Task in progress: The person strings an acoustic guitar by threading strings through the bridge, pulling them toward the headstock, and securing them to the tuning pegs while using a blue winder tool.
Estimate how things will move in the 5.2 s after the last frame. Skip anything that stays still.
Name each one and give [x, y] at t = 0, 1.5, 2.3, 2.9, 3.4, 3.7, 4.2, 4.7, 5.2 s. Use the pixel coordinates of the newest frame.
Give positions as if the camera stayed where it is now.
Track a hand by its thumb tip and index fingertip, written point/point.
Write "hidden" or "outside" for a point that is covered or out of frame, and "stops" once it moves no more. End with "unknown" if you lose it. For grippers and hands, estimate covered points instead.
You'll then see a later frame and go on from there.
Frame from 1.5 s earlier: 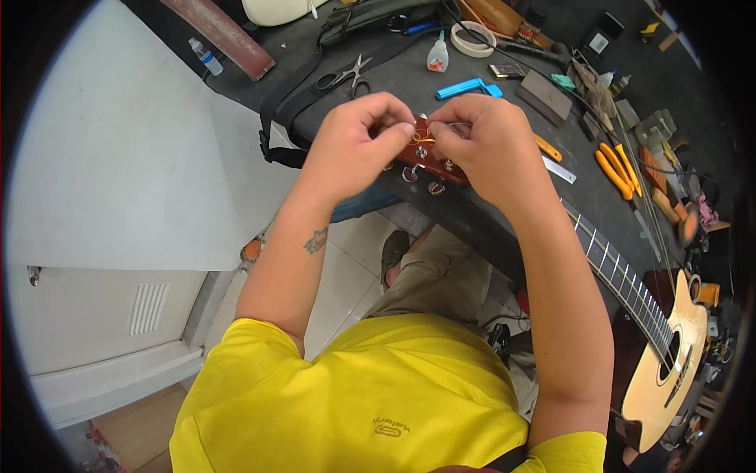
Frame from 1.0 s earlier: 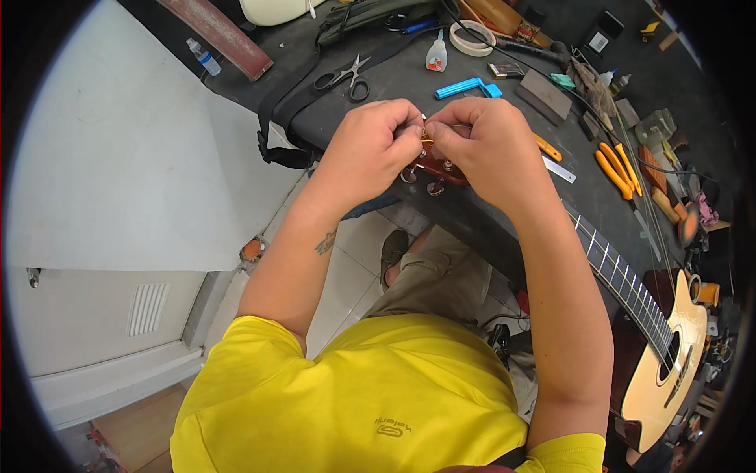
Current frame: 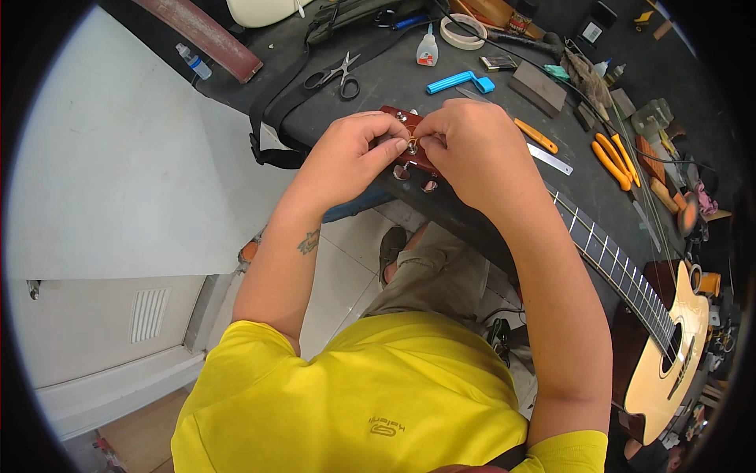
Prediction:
bronze guitar string: [411, 140] [402, 136] [413, 138] [410, 135] [407, 136] [409, 136] [407, 135] [401, 134] [393, 146]
left hand: [401, 144]/[404, 145] [389, 159]/[396, 148] [398, 170]/[410, 143] [391, 152]/[404, 138] [392, 152]/[406, 142] [392, 155]/[407, 143] [390, 153]/[406, 142] [360, 162]/[369, 150] [324, 132]/[332, 118]
right hand: [429, 136]/[427, 135] [429, 152]/[427, 143] [429, 142]/[432, 141] [435, 136]/[429, 137] [430, 140]/[422, 138] [433, 140]/[424, 137] [432, 141]/[423, 139] [429, 147]/[418, 141] [419, 156]/[405, 148]

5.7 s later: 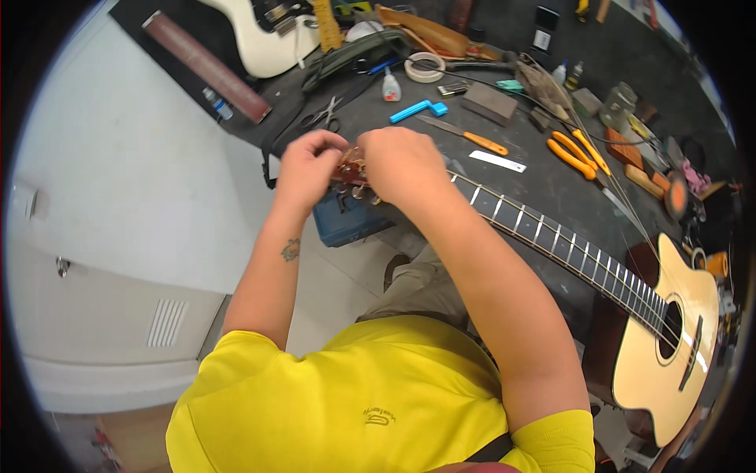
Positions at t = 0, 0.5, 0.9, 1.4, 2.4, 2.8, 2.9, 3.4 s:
bronze guitar string: [357, 164] [362, 165] [353, 176] [365, 163] [345, 148] [444, 183] stops
left hand: [340, 156]/[347, 148] [351, 185]/[359, 172] [340, 182]/[354, 169] [358, 165]/[362, 165] [339, 146]/[342, 141] [317, 124]/[317, 125] [329, 116]/[328, 115] [394, 111]/[386, 105]
right hand: [374, 168]/[369, 166] [377, 167]/[372, 163] [365, 183]/[364, 168] [374, 169]/[377, 163] [364, 181]/[363, 173] stops

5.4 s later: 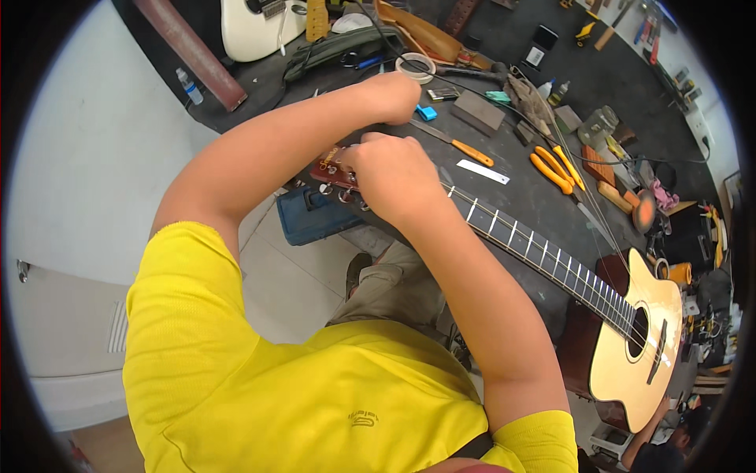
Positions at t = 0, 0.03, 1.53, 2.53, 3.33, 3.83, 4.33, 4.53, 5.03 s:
blue string winder: [422, 112] [422, 111] [318, 193] [334, 198] [339, 201] [339, 201] [347, 197] [360, 206] [353, 205]
bronze guitar string: [338, 164] [338, 163] [357, 164] stops
left hand: [398, 106]/[402, 104] [394, 108]/[397, 106] [303, 212]/[310, 201] [315, 209]/[330, 210] [328, 212]/[337, 226] [336, 218]/[336, 232] [338, 212]/[339, 223] [352, 224]/[346, 235] [352, 221]/[345, 235]
right hand: [368, 179]/[357, 170] [361, 184]/[357, 169] [372, 163]/[366, 162] [374, 164]/[366, 161] [367, 172]/[371, 168] [372, 179]/[376, 171] stops

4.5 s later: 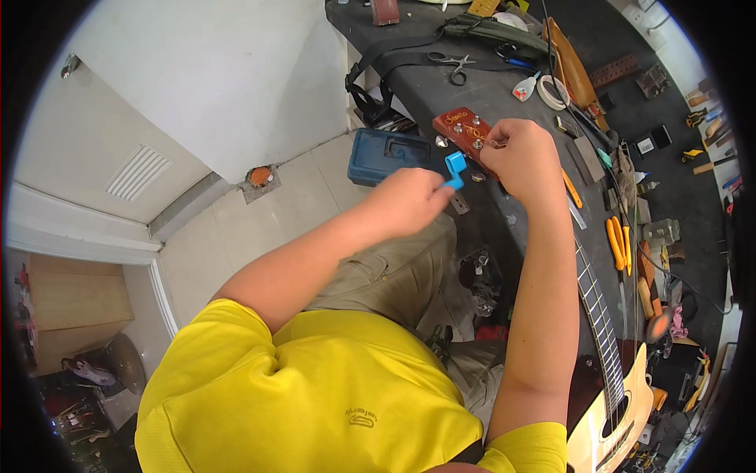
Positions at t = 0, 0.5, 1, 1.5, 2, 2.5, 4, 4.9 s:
blue string winder: [455, 173] [452, 168] [451, 154] [438, 152] [456, 166] [445, 163] [439, 160] [439, 156]
left hand: [444, 183]/[429, 191] [450, 179]/[431, 189] [447, 164]/[435, 178] [437, 161]/[425, 172] [446, 176]/[435, 181] [442, 173]/[426, 182] [431, 171]/[416, 179] [433, 158]/[416, 168]

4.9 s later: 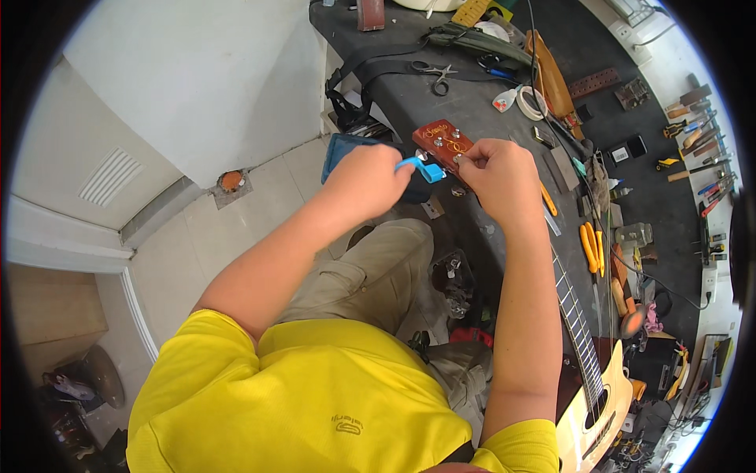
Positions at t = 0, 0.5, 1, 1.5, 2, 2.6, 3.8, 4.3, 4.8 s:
blue string winder: [419, 167] [435, 176] [436, 185] [427, 178] [423, 173] [417, 169] [427, 183] [419, 173] [422, 163]
bronze guitar string: [462, 154] [462, 154] [462, 155] [476, 164] [491, 184] stops
left hand: [414, 169]/[396, 178] [427, 182]/[413, 190] [423, 190]/[406, 195] [416, 190]/[397, 198] [414, 178]/[396, 191] [413, 185]/[399, 193] [421, 195]/[404, 198] [416, 189]/[398, 194] [419, 178]/[405, 185]
right hand: [466, 163]/[470, 162] [467, 166]/[472, 166] [467, 166]/[470, 164] [493, 177]/[489, 164] [502, 218]/[506, 184] [512, 232]/[519, 203] stops

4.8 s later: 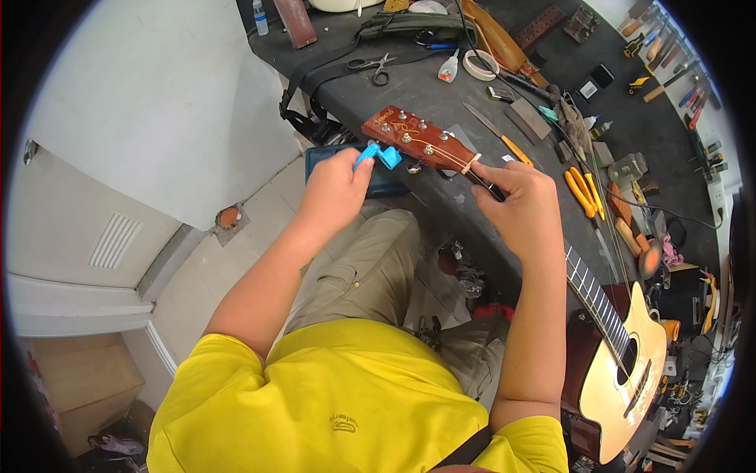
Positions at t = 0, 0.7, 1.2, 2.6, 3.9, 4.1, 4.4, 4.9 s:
blue string winder: [377, 154] [386, 168] [375, 154] [377, 152] [367, 149] [357, 150] [376, 155] [384, 153]
left hand: [376, 169]/[368, 180] [383, 182]/[373, 192] [377, 168]/[368, 182] [381, 165]/[371, 182] [356, 150]/[354, 172] [356, 157]/[352, 171] [369, 167]/[360, 182] [379, 161]/[372, 174]
right hand: [480, 193]/[477, 163] [480, 194]/[478, 164] [480, 193]/[476, 164] [487, 195]/[478, 167] [471, 192]/[470, 188] [474, 193]/[473, 188] [484, 191]/[472, 175] [501, 204]/[478, 167]

